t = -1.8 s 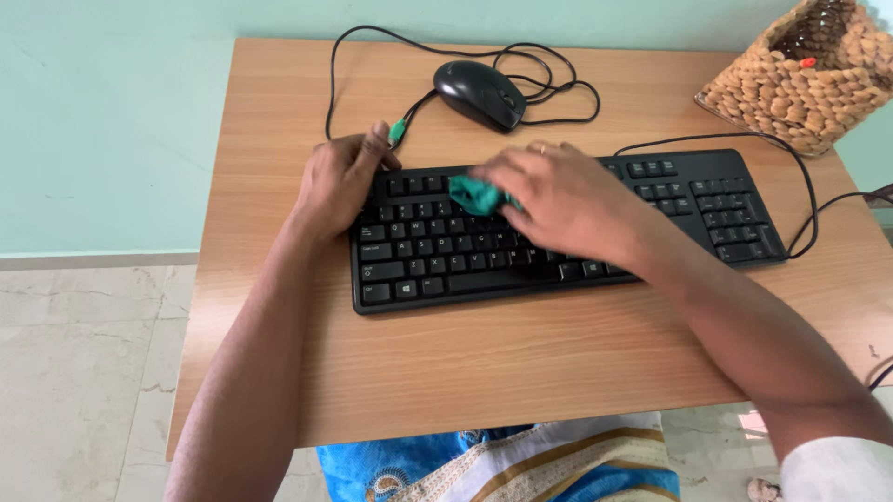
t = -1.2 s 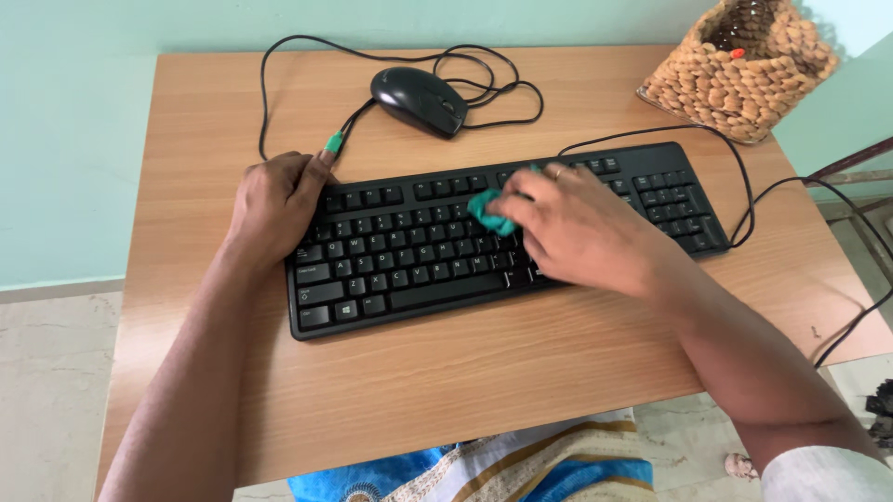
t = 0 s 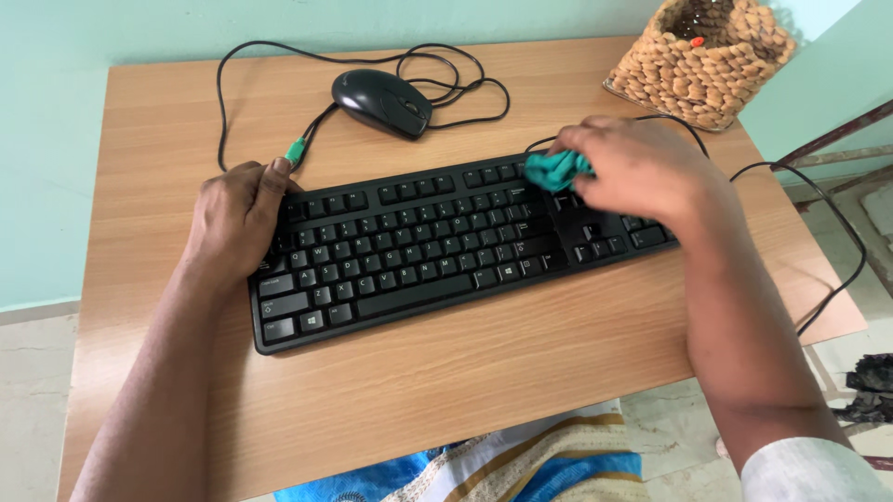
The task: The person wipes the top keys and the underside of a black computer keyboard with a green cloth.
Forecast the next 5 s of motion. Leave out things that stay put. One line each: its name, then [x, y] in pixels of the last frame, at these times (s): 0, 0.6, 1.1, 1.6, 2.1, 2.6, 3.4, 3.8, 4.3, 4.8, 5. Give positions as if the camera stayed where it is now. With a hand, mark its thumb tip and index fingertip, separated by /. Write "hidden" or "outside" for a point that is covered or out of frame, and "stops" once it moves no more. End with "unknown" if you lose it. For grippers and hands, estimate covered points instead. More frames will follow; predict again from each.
green cloth: [557, 170] [619, 170] [662, 161] [521, 200] [408, 263] [276, 304] [337, 284] [423, 262] [465, 269] [512, 275] [575, 220]
left hand: [281, 161]/[281, 194] [281, 162]/[288, 189] [283, 161]/[290, 187] [277, 161]/[281, 190] [276, 158]/[280, 185] [255, 149]/[276, 185] [260, 148]/[278, 188] [267, 152]/[279, 188] [274, 164]/[275, 194] [281, 167]/[278, 188] [283, 167]/[275, 194]
right hand: [583, 183]/[556, 148] [626, 180]/[616, 149] [653, 164]/[656, 134] [537, 225]/[525, 178] [428, 286]/[397, 269] [317, 299]/[265, 300] [352, 325]/[314, 315] [442, 294]/[400, 287] [494, 304]/[461, 297] [537, 300]/[508, 283] [603, 236]/[568, 213]

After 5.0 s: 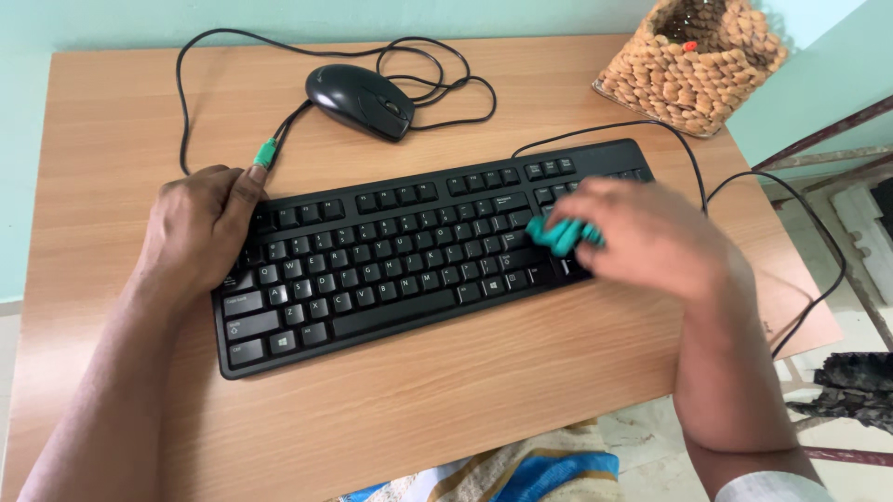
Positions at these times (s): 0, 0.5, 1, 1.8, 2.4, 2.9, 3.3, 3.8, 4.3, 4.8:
green cloth: [561, 233] [598, 227] [616, 220] [685, 221] [659, 166] [567, 169] [464, 178] [225, 231] [217, 321] [421, 284]
left hand: [255, 172]/[247, 199] [252, 171]/[251, 192] [253, 174]/[251, 192] [249, 173]/[241, 195] [247, 171]/[240, 197] [250, 171]/[242, 196] [240, 155]/[247, 188] [169, 122]/[245, 164] [183, 127]/[249, 176] [228, 149]/[254, 187]
right hand: [590, 251]/[555, 226] [610, 247]/[581, 214] [627, 238]/[602, 211] [686, 233]/[672, 211] [656, 184]/[659, 154] [584, 188]/[561, 160] [491, 185]/[466, 168] [260, 221]/[234, 209] [246, 357]/[206, 355] [447, 318]/[421, 321]

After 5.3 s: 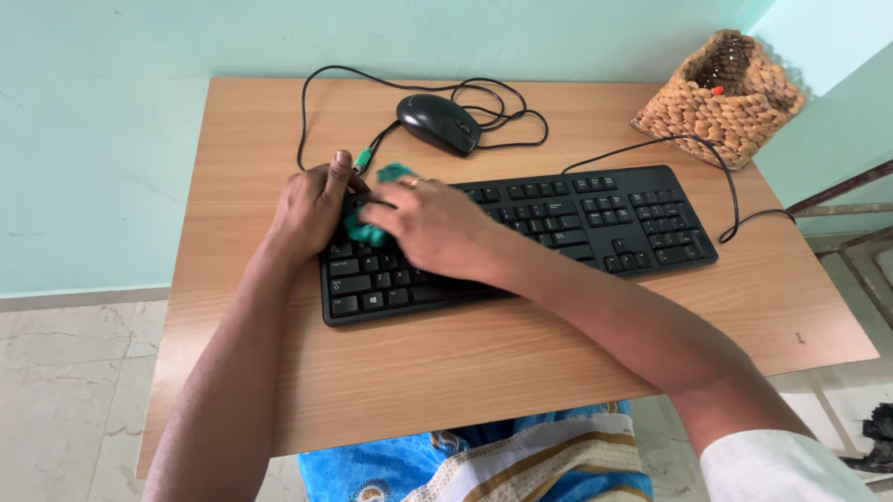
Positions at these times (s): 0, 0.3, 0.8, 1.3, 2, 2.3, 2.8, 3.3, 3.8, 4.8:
green cloth: [373, 212] [479, 197] [642, 179] [535, 211] [417, 239] [549, 222] [648, 234] [424, 293] [346, 220] [658, 185]
left hand: [344, 151]/[356, 188] [346, 153]/[357, 190] [352, 154]/[359, 191] [350, 155]/[357, 192] [353, 164]/[355, 195] [358, 168]/[356, 194] [365, 170]/[356, 192] [354, 160]/[356, 193] [331, 145]/[354, 185] [363, 186]/[338, 204]
right hand: [395, 216]/[366, 214] [504, 211]/[470, 204] [662, 196]/[642, 172] [570, 225]/[537, 206] [438, 273]/[399, 251] [570, 258]/[532, 232] [655, 273]/[648, 226] [435, 340]/[396, 311] [363, 229]/[330, 219] [667, 196]/[659, 162]

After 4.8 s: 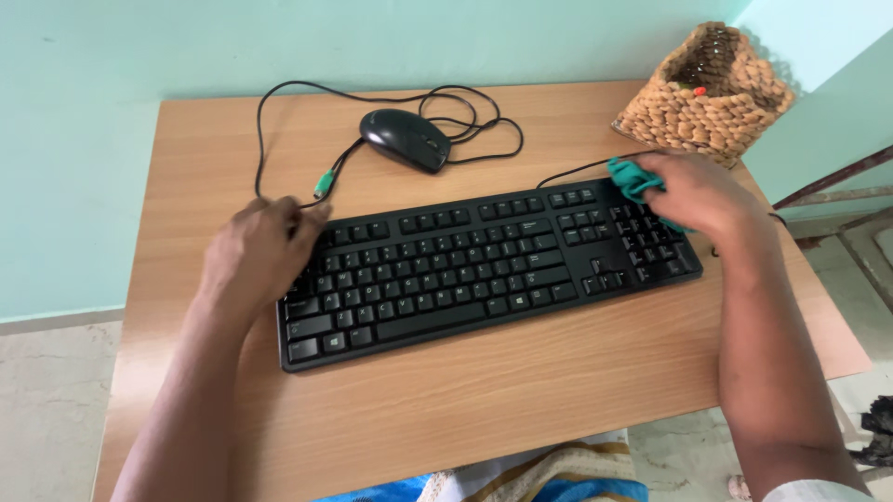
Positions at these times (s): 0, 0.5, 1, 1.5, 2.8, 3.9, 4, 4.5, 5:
black computer keyboard: [488, 268] [489, 239] [465, 188] [462, 187] [471, 190] [439, 188] [448, 184] [459, 181] [459, 188]
green cloth: [638, 184] [668, 166] [698, 116] [507, 140] [682, 97] [311, 243] [345, 253] [362, 144] [646, 110]
left hand: [321, 208]/[300, 226] [308, 197]/[282, 189] [218, 151]/[249, 162] [196, 153]/[250, 170] [229, 150]/[263, 168] [152, 154]/[255, 151] [201, 146]/[262, 162] [235, 154]/[258, 165] [238, 155]/[258, 171]
right hand: [647, 195]/[638, 160] [655, 164]/[665, 138] [684, 118]/[694, 75] [517, 168]/[501, 104] [676, 138]/[659, 85] [319, 290]/[285, 275] [365, 302]/[339, 286] [393, 184]/[330, 154] [627, 153]/[630, 109]

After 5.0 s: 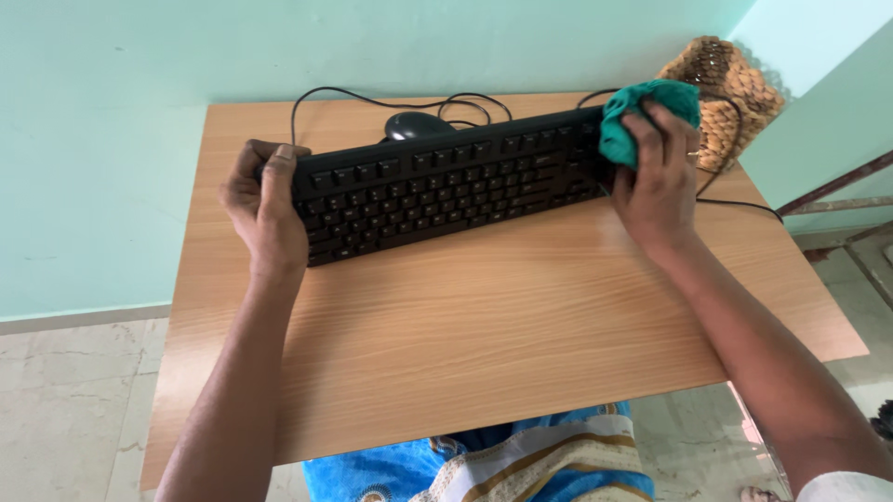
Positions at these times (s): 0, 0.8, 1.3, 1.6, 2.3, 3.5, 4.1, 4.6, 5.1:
black computer keyboard: [474, 181] [481, 180] [480, 171] [478, 171] [481, 180] [478, 190] [484, 201] [502, 244] [491, 268]
green cloth: [643, 120] [580, 161] [325, 169] [367, 199] [690, 129] [596, 111] [588, 172] [585, 246] [574, 285]
left hand: [282, 152]/[297, 167] [286, 152]/[304, 168] [229, 153]/[290, 149] [266, 148]/[296, 158] [296, 154]/[307, 165] [291, 141]/[299, 176] [281, 145]/[307, 172] [325, 306]/[323, 197] [365, 362]/[365, 223]
right hand: [628, 159]/[628, 118] [580, 200]/[580, 160] [334, 217]/[293, 177] [376, 231]/[340, 218] [688, 131]/[708, 95] [600, 148]/[599, 100] [605, 204]/[594, 148] [573, 285]/[577, 247] [582, 326]/[561, 290]

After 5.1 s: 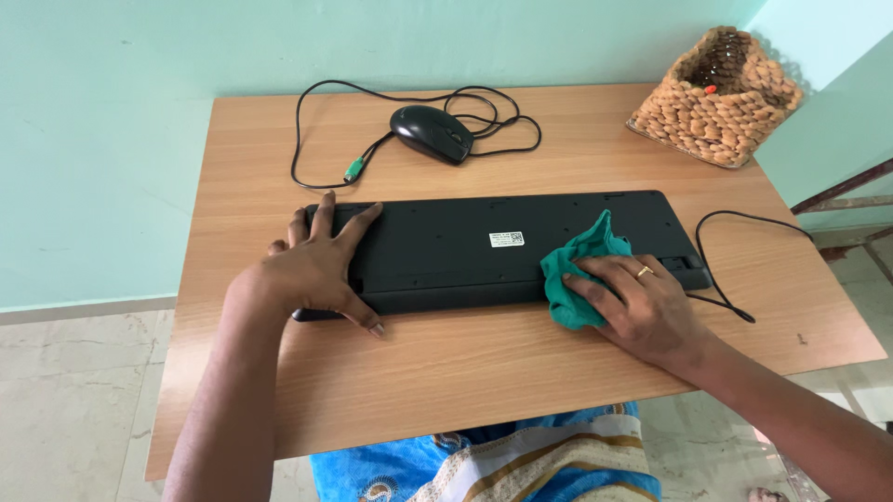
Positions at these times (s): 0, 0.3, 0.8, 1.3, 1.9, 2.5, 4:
black computer keyboard: [500, 254] [498, 249] [498, 249] [498, 249] [498, 249] [494, 268] [495, 281]
green cloth: [583, 272] [579, 269] [480, 207] [340, 209] [370, 264] [315, 276] [419, 307]
left hand: [374, 345]/[375, 207] [369, 338]/[382, 205] [373, 340]/[378, 199] [340, 325]/[324, 173] [329, 323]/[321, 206] [302, 226]/[314, 203] [357, 310]/[363, 245]
right hand: [590, 313]/[570, 276] [586, 315]/[569, 275] [471, 255]/[474, 208] [339, 262]/[322, 224] [387, 325]/[358, 284] [324, 335]/[295, 294] [422, 378]/[389, 329]

